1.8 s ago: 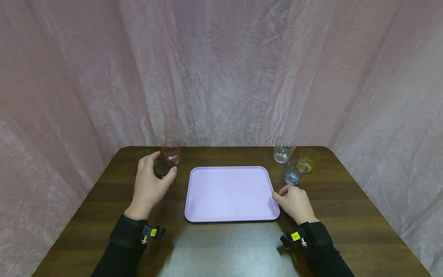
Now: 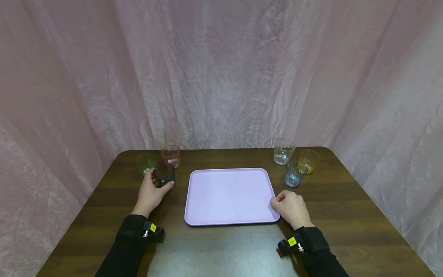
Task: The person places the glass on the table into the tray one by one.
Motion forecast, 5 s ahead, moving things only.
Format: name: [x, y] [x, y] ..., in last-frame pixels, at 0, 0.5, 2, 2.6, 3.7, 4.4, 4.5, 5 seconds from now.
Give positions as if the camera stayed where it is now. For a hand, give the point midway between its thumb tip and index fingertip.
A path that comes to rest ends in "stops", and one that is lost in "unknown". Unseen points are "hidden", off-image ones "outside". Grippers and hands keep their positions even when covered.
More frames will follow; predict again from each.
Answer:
smoky gray glass: [164, 176] [165, 176] [192, 163] [211, 163] [229, 163] [238, 163] [239, 163] [245, 165]
left hand: [162, 175] [163, 174] [190, 162] [208, 162] [227, 162] [236, 163] [237, 164] [242, 165]

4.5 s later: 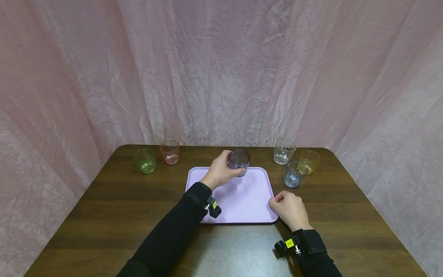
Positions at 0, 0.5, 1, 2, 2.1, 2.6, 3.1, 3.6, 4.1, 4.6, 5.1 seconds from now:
smoky gray glass: [239, 162] [245, 164] [248, 167] stops
left hand: [237, 163] [242, 164] [245, 167] [246, 169] [246, 168] [243, 167] [238, 165] [235, 163] [227, 161] [217, 157] [207, 153]

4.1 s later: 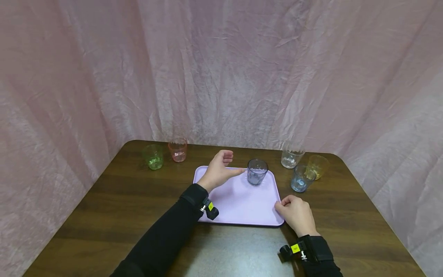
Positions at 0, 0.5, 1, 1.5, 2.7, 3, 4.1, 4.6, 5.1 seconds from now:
left hand: [235, 161] [225, 157] [216, 153] [206, 148] [170, 136] [161, 137] [150, 144] [151, 149] [152, 152]

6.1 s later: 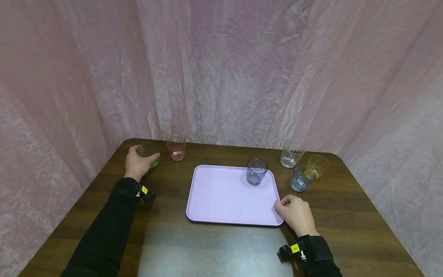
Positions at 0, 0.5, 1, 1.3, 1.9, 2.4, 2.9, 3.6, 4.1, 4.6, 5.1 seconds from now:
green glass: [149, 155] [149, 152] [148, 146] [149, 143] [153, 141] [160, 139] [169, 138] [180, 139] [189, 140] [195, 143] [203, 145]
left hand: [147, 149] [148, 146] [147, 141] [148, 137] [152, 135] [160, 133] [169, 132] [181, 134] [188, 135] [195, 138] [202, 140]

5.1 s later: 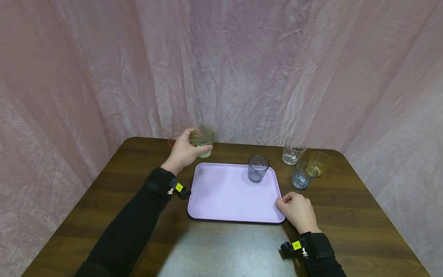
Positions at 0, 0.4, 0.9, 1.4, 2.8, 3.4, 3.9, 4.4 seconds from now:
green glass: [203, 143] [208, 146] [214, 150] [219, 155] [227, 165] [229, 168] stops
left hand: [202, 138] [208, 141] [214, 146] [220, 151] [227, 163] [228, 165] stops

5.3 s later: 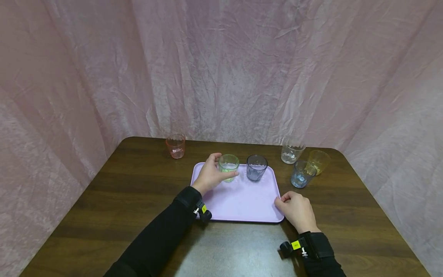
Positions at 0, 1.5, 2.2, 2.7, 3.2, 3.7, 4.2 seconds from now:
left hand: [226, 162] [211, 145] [202, 140] [194, 135] [186, 131] [178, 129] [175, 131]

